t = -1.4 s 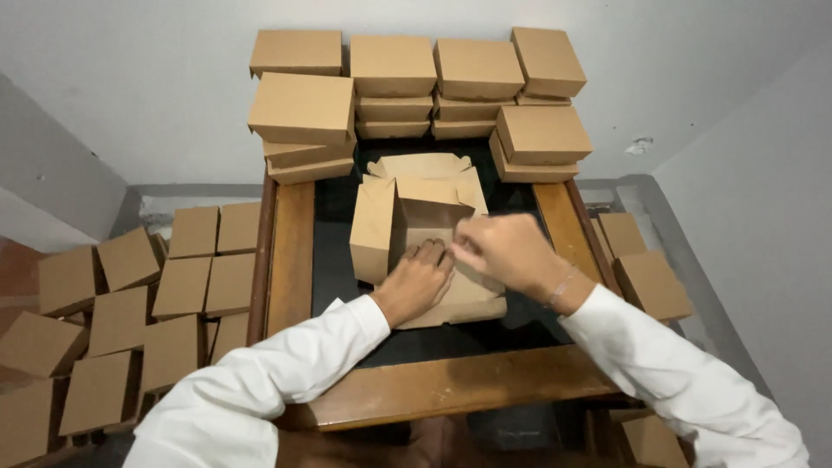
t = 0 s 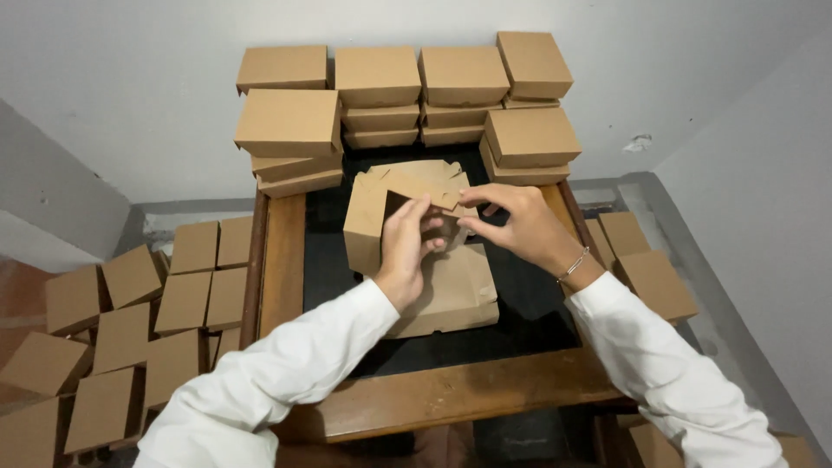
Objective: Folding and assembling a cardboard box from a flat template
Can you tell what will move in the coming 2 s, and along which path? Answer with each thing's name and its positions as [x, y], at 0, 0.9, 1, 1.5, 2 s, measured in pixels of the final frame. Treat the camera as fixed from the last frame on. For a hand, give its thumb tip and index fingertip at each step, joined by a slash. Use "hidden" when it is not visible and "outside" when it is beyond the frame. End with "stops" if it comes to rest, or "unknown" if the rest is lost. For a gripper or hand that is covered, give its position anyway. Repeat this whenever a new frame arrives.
partly folded brown cardboard box: [404, 226] [404, 249] [404, 250] [406, 252] [400, 247]
left hand: [428, 197]/[439, 201] [456, 230]/[449, 219] [457, 230]/[452, 220] [456, 234]/[450, 224] [448, 222]/[444, 215]
right hand: [465, 219]/[458, 203] [453, 217]/[448, 225] [454, 218]/[448, 224] [459, 217]/[456, 224] [450, 209]/[446, 212]

